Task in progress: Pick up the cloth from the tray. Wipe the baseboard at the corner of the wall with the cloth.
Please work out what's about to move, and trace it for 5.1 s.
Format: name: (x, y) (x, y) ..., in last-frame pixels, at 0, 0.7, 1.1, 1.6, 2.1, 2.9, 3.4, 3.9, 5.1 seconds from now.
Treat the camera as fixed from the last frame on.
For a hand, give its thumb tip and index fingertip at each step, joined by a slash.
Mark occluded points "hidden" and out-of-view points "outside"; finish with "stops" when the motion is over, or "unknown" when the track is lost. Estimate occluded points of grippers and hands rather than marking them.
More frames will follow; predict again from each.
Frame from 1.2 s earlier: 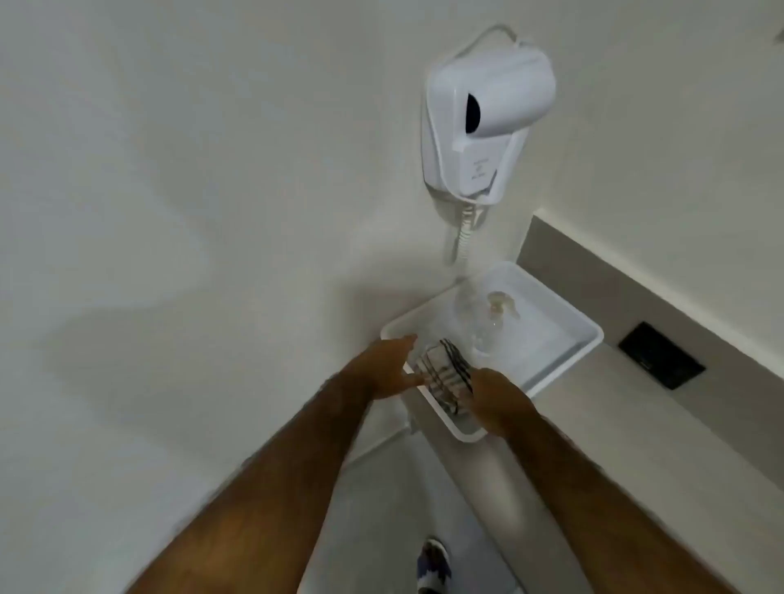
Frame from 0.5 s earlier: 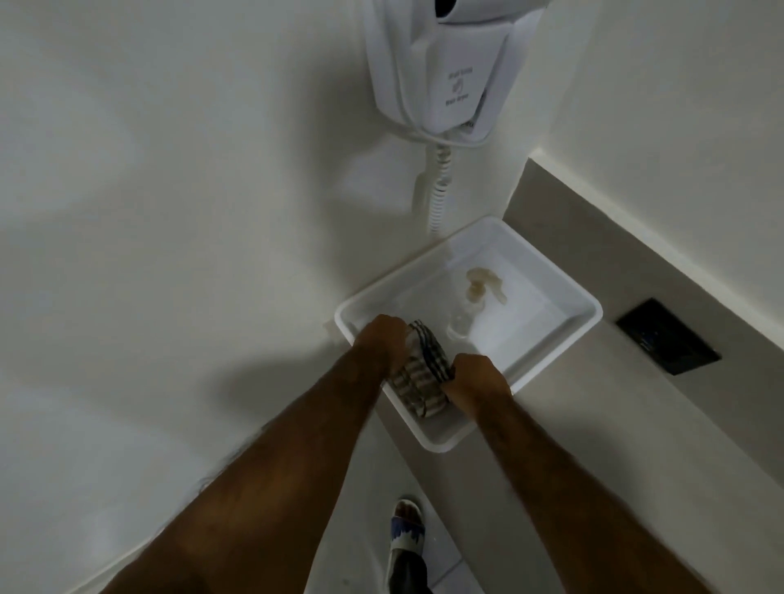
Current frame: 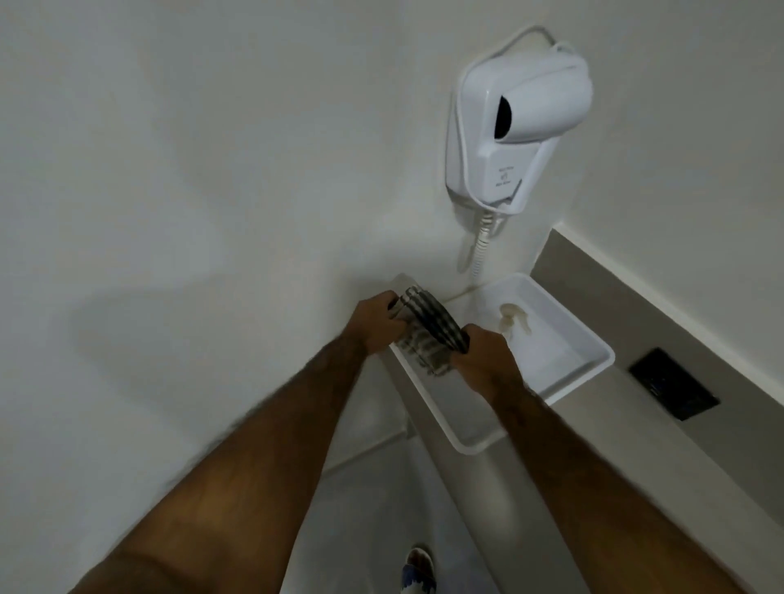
plaid cloth: (428, 331) (110, 328) outside (61, 539) (185, 548) (217, 552) (266, 521) (244, 523) (263, 511)
left hand: (400, 324)/(395, 320) (53, 348)/(68, 325) outside (20, 563)/(23, 547) (179, 558)/(171, 549) (215, 564)/(206, 555) (253, 521)/(252, 515) (238, 532)/(226, 524) (262, 515)/(246, 510)
right hand: (451, 353)/(459, 345) (175, 321)/(181, 299) outside (101, 528)/(104, 509) (207, 537)/(207, 525) (223, 490)/(207, 490) (222, 491)/(207, 490) stops

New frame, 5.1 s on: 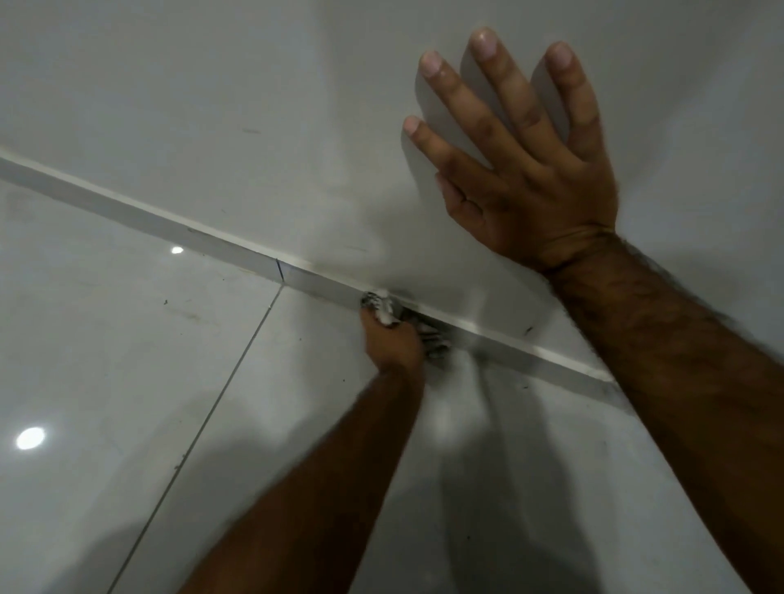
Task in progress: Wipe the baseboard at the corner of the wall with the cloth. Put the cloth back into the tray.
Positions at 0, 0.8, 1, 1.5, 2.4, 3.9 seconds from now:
plaid cloth: (407, 323) (451, 346) (381, 324) (334, 310) hidden hidden
left hand: (404, 329)/(383, 296) (450, 341)/(446, 323) (355, 296)/(395, 319) (328, 282)/(323, 279) unknown

